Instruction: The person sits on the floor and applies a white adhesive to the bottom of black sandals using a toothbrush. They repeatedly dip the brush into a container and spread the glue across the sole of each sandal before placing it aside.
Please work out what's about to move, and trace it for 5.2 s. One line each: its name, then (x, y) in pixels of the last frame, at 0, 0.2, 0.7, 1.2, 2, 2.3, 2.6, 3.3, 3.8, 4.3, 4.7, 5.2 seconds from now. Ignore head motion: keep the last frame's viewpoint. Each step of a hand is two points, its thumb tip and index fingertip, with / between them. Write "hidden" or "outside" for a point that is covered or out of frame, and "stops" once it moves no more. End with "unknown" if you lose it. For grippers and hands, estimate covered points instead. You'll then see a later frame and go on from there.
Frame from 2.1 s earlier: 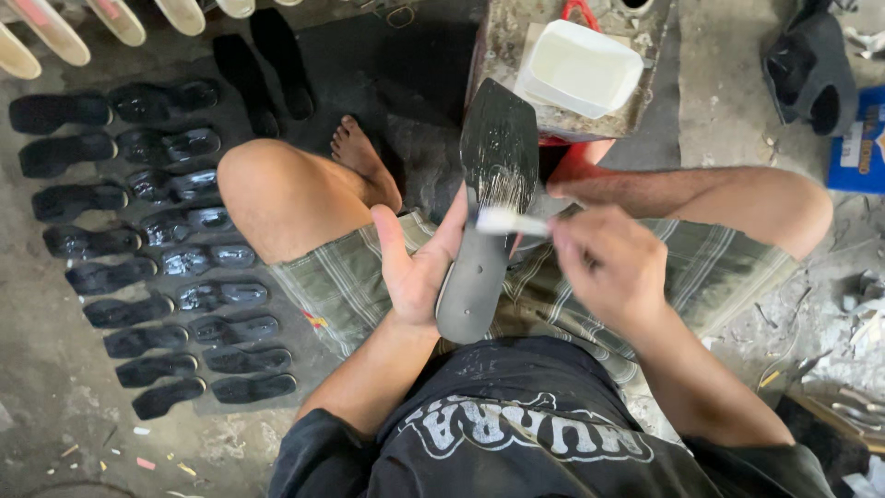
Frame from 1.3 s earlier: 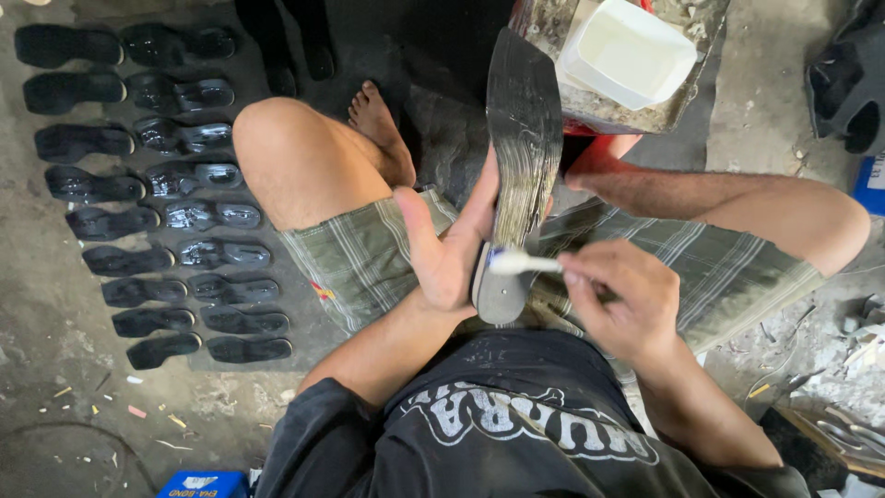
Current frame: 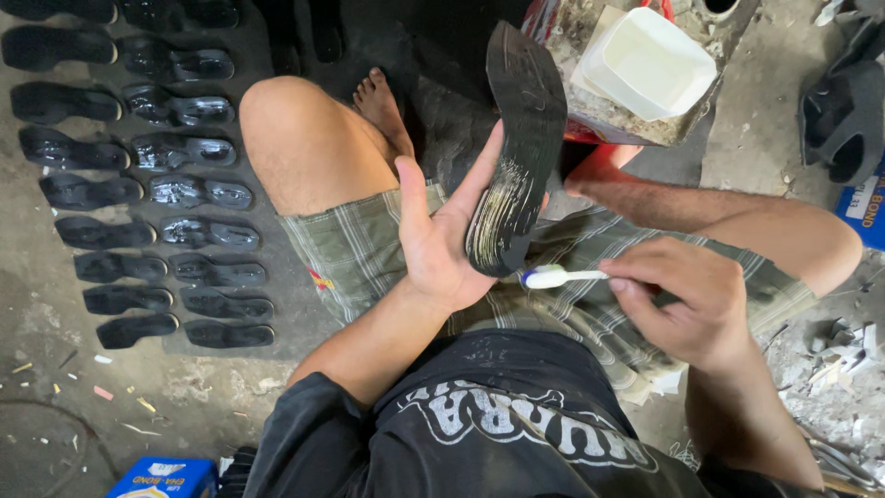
white and blue toothbrush: (578, 275) (572, 219) (589, 318) (832, 267) (841, 204) (877, 198) (804, 408) (633, 364) (621, 367) (654, 361) (706, 384) outside
black sandal sole: (520, 155) (532, 159) (491, 121) (290, 125) outside stops
black sandal sole: hidden hidden hidden hidden hidden hidden (671, 402) (671, 402) (663, 388) (690, 395) (716, 374) outside
left hand: (394, 160)/(513, 132) (401, 170)/(528, 146) (356, 142)/(485, 94) (239, 92)/(243, 95) (349, 38)/(330, 35) (309, 92)/(312, 89) outside (552, 156)/(526, 130) (587, 184)/(571, 155) (450, 79)/(435, 67) (273, 12)/(284, 6) outside
right hand: (600, 277)/(591, 265) (601, 242)/(596, 224) (610, 337)/(583, 311) (805, 251)/(807, 254) (818, 144)/(866, 150) (839, 213)/(879, 205) (791, 396)/(772, 397) (613, 340)/(614, 366) (604, 337)/(602, 365) (633, 330)/(636, 368) (674, 345)/(687, 386) (824, 197)/outside

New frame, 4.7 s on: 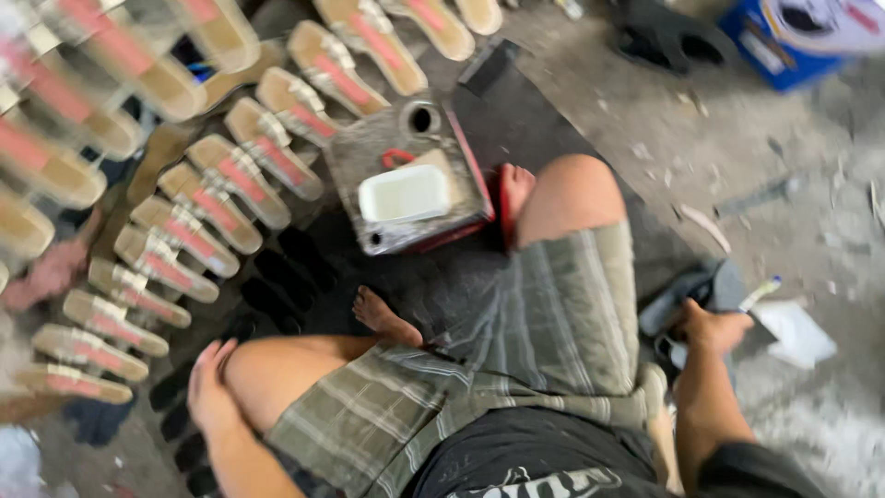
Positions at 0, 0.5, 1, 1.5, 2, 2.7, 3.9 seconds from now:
white and blue toothbrush: (754, 297) (528, 79) (284, 153) (284, 314) (312, 203) (317, 323) (303, 298)
black sandal sole: (698, 297) (444, 116) (221, 217) (118, 454) (187, 452) (114, 440) (169, 435)
left hand: (201, 357)/(214, 343) (211, 308)/(195, 296) (229, 322)/(216, 309) (224, 356)/(260, 312) (282, 375)/(314, 338) (216, 383)/(287, 315) (241, 399)/(313, 341)
right hand: (683, 289)/(744, 312) (531, 161)/(558, 104) (322, 204)/(317, 151) (286, 367)/(304, 338) (329, 205)/(323, 196) (329, 323)/(319, 306) (327, 317)/(312, 306)

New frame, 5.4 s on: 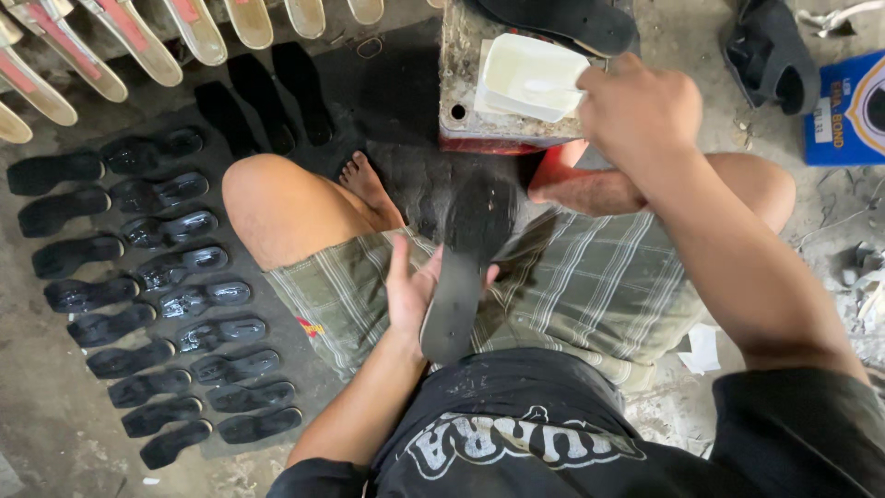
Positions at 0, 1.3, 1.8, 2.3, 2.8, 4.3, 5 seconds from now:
white and blue toothbrush: (564, 89) (491, 301) (512, 299) (521, 229) (608, 300) hidden hidden
black sandal sole: (466, 266) (447, 227) (447, 208) (449, 214) (334, 202) (240, 220) (245, 239)
left hand: (391, 234)/(473, 231) (348, 229)/(445, 178) (346, 216)/(452, 174) (325, 236)/(449, 184) (254, 243)/(341, 166) (294, 257)/(284, 255) (411, 267)/(304, 232)
right hand: (591, 101)/(592, 92) (525, 296)/(515, 289) (545, 283)/(531, 279) (552, 236)/(544, 226) (617, 322)/(587, 299) (684, 32)/outside unknown

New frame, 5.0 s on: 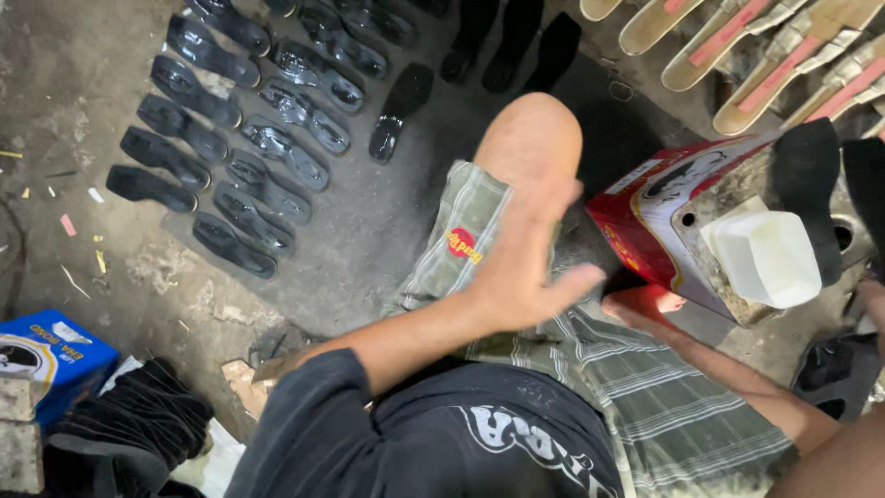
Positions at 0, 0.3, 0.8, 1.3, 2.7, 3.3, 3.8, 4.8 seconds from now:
white and blue toothbrush: hidden (777, 339) (795, 236) (762, 327) (671, 341) (740, 320) (686, 344) (725, 330)
black sandal sole: (810, 194) (684, 180) (558, 302) (592, 295) (607, 301) (616, 323) (638, 302) (677, 267)
left hand: (593, 279)/(557, 180) (684, 269)/(652, 168) (580, 261)/(621, 268) (564, 198)/(664, 233) (534, 197)/(659, 267) (547, 215)/(654, 288) (543, 198)/(672, 265) (570, 202)/(666, 241)

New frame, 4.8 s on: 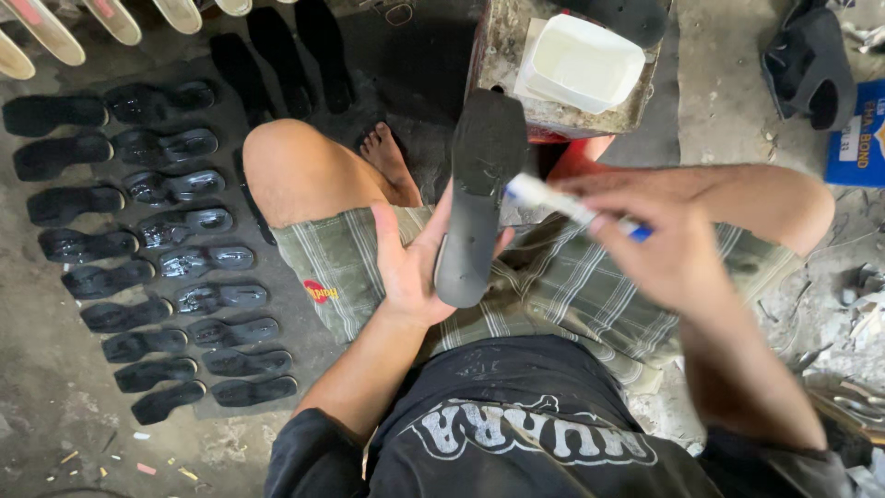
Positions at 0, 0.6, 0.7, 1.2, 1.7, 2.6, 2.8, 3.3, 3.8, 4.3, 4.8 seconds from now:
white and blue toothbrush: (575, 209) (553, 188) (547, 197) (531, 298) (527, 266) (745, 204) (730, 228) (718, 197) (703, 160) (686, 117) (658, 51)
black sandal sole: (478, 198) (516, 217) (507, 218) (410, 209) (433, 193) (221, 220) (270, 204) (286, 176) stops
black sandal sole: (619, 17) (619, 17) (619, 17) (619, 17) (619, 17) (619, 17) (619, 17) (619, 17) outside (536, 82) (505, 276)
left hand: (367, 204)/(471, 172) (383, 215)/(500, 190) (382, 217)/(499, 188) (351, 204)/(460, 155) (342, 198)/(469, 161) (279, 200)/(272, 192) (316, 195)/(308, 190) (316, 185)/(294, 187) (358, 283)/(383, 279) (498, 208)/(401, 124) (482, 210)/(542, 197)
right hand: (596, 220)/(590, 196) (578, 217)/(575, 198) (576, 215)/(573, 199) (554, 292)/(543, 284) (563, 263)/(555, 253) (797, 177)/(770, 177) (777, 166)/(744, 175) (763, 114)/(755, 121) (648, 46)/outside (621, 210)/(653, 165) (682, 81)/(678, 66)

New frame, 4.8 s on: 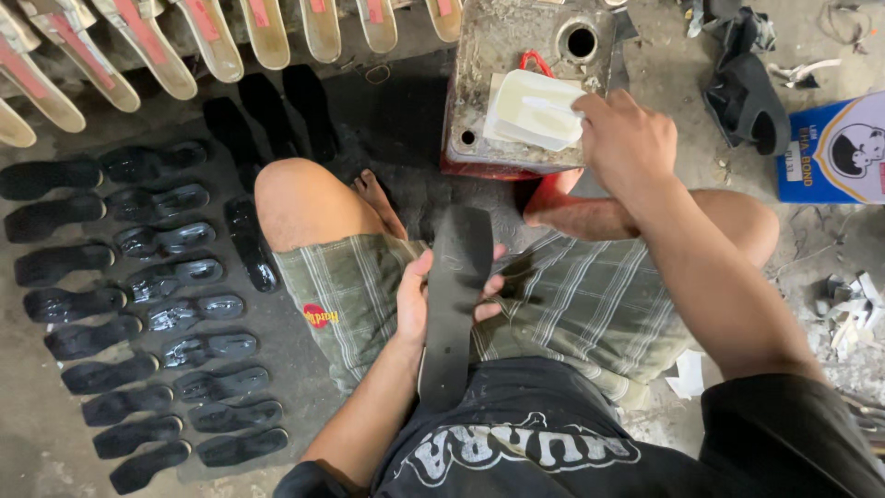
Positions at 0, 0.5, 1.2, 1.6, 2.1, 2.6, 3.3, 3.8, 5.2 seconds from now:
white and blue toothbrush: (564, 105) (600, 180) (517, 242) (501, 304) (552, 235) (524, 280) (580, 112) (527, 233) (528, 321)
black sandal sole: (454, 307) (446, 282) (479, 299) (464, 297) (455, 300) (452, 294) (461, 255) (485, 238) (472, 228)
left hand: (426, 250)/(481, 234) (364, 237)/(458, 214) (384, 260)/(486, 237) (362, 264)/(479, 243) (341, 267)/(471, 246) (338, 266)/(460, 240) (372, 251)/(465, 232) (374, 246)/(481, 215) (363, 233)/(460, 194)
right hand: (587, 128)/(583, 116) (627, 195)/(622, 179) (543, 256)/(535, 243) (538, 282)/(531, 274) (570, 250)/(563, 238) (554, 273)/(547, 267) (612, 130)/(609, 122) (542, 254)/(537, 237) (555, 303)/(539, 301)

